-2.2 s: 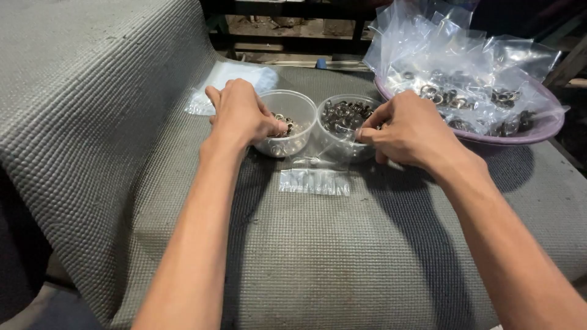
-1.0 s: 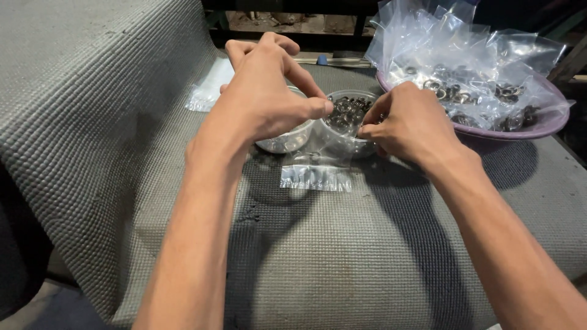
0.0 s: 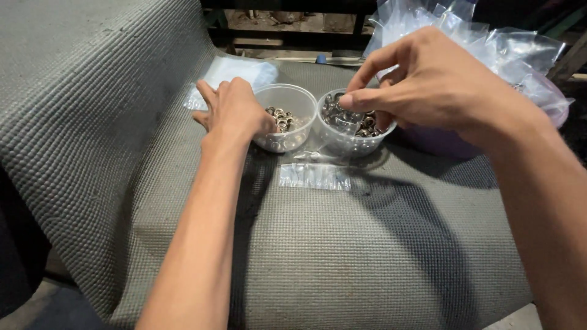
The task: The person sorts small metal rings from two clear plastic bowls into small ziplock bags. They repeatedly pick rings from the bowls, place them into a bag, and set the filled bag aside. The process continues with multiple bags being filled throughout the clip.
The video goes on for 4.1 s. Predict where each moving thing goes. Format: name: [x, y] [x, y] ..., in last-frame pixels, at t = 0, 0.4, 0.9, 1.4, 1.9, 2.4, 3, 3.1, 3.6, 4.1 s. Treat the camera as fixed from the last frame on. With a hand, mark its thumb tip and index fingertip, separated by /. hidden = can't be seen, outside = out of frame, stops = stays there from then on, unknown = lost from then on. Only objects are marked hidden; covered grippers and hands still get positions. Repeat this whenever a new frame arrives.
left hand: [272, 129]/[250, 107] [259, 128]/[256, 109] [260, 122]/[259, 122] [260, 119]/[261, 118] [269, 115]/[264, 118] [307, 80]/[305, 88] [318, 83]/[313, 93] [300, 76]/[297, 86] [275, 123]/[274, 118] [270, 120]/[268, 117]
right hand: [337, 104]/[350, 113] [360, 80]/[365, 94] [360, 87]/[367, 101] [356, 97]/[363, 115] [352, 108]/[359, 123] [354, 128]/[360, 132] [349, 131]/[356, 131] [344, 122]/[360, 119] [372, 115]/[364, 122] [368, 85]/[372, 88]

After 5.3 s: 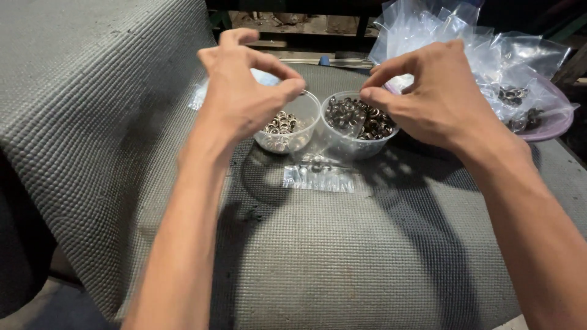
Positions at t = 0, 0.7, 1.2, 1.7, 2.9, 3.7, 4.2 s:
left hand: [301, 89]/[303, 86] [307, 82]/[304, 88] [269, 134]/[274, 130] [278, 133]/[269, 129] [323, 123]/[333, 119] [271, 117]/[282, 121] [263, 125]/[276, 125]
right hand: [359, 92]/[364, 96] [351, 138]/[362, 128] [356, 138]/[358, 129] [361, 88]/[367, 76] [352, 135]/[355, 116] [353, 126]/[370, 120] [358, 115]/[363, 110]

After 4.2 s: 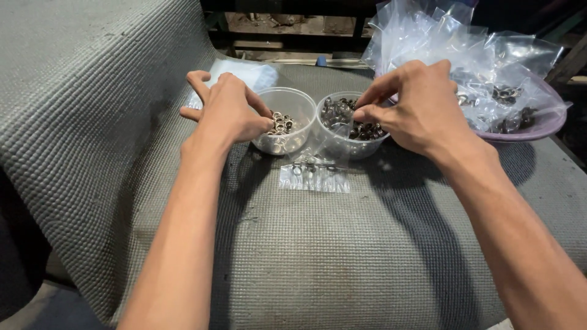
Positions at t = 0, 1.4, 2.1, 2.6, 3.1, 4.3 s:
left hand: [258, 126]/[272, 126] [259, 131]/[256, 128] [279, 80]/[279, 86] [332, 109]/[320, 110] [267, 94]/[276, 95] [253, 121]/[254, 116]
right hand: [353, 115]/[358, 110] [320, 121]/[325, 122] [358, 91]/[364, 95] [350, 137]/[355, 125] [351, 134]/[359, 126] [349, 73]/[350, 76]

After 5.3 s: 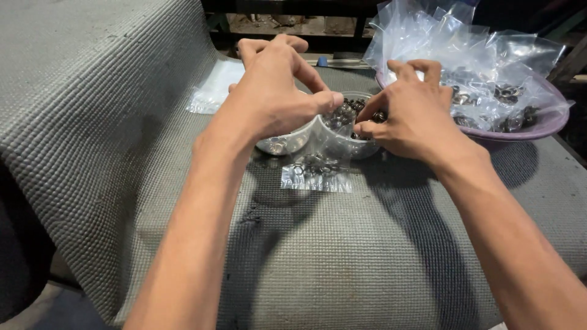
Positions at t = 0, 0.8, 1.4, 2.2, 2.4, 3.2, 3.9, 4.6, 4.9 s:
left hand: [341, 104]/[328, 109] [286, 90]/[289, 96] [261, 136]/[261, 130] [259, 126]/[266, 125] [261, 111]/[262, 121] [340, 106]/[323, 109] [278, 99]/[278, 98] [259, 132]/[265, 127] [265, 124]/[263, 125]
right hand: [351, 134]/[361, 122] [353, 119]/[367, 117] [335, 93]/[338, 96] [360, 103]/[364, 106] [360, 109]/[363, 109] [349, 132]/[357, 126] [347, 138]/[369, 135] [360, 107]/[366, 108] [347, 95]/[358, 90]

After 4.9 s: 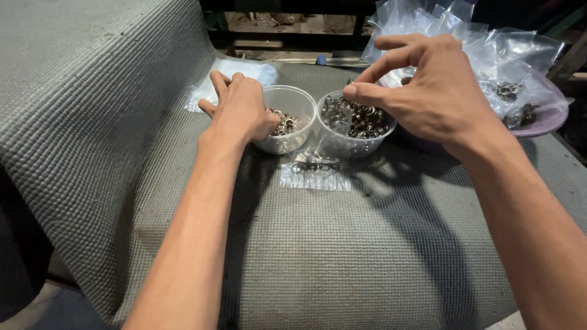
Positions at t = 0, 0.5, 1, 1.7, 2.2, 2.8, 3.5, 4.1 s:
silver metal ring: hidden hidden hidden [288, 77] [274, 93] [326, 104] hidden hidden
dark metal ring: hidden hidden hidden hidden hidden hidden [332, 88] [322, 98]
left hand: [264, 122]/[261, 123] [253, 126]/[260, 129] [287, 110]/[275, 115] [288, 68]/[278, 96] [276, 84]/[272, 94] [336, 108]/[315, 113] [272, 136]/[267, 131] [267, 133]/[258, 117]
right hand: [346, 92]/[356, 87] [324, 103]/[338, 86] [351, 120]/[352, 109] [341, 125]/[350, 116] [343, 123]/[351, 114] [348, 124]/[357, 119] [330, 84]/[337, 84] [322, 96]/[322, 97]

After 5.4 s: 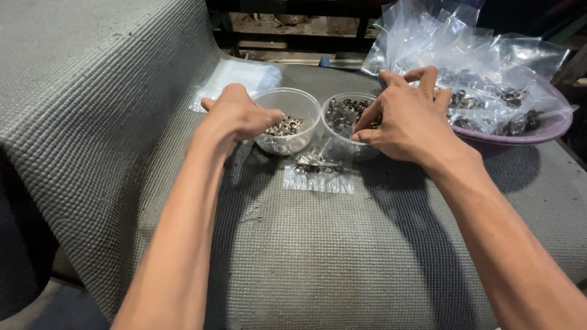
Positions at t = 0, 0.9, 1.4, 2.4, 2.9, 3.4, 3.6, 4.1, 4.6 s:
dark metal ring: hidden hidden hidden hidden hidden hidden hidden [366, 71] [335, 113]
left hand: [282, 117]/[261, 127] [264, 127]/[264, 120] [273, 78]/[272, 99] [340, 101]/[323, 105] [278, 132]/[272, 131] [266, 125]/[268, 120] [273, 122]/[269, 116] [287, 119]/[271, 125] [266, 116]/[269, 130]
right hand: [352, 143]/[358, 133] [353, 141]/[358, 133] [355, 143]/[358, 137] [355, 142]/[362, 140] [374, 120]/[380, 129] [374, 115]/[378, 118] [375, 104]/[371, 102] [360, 64]/[366, 66] [330, 108]/[331, 111]

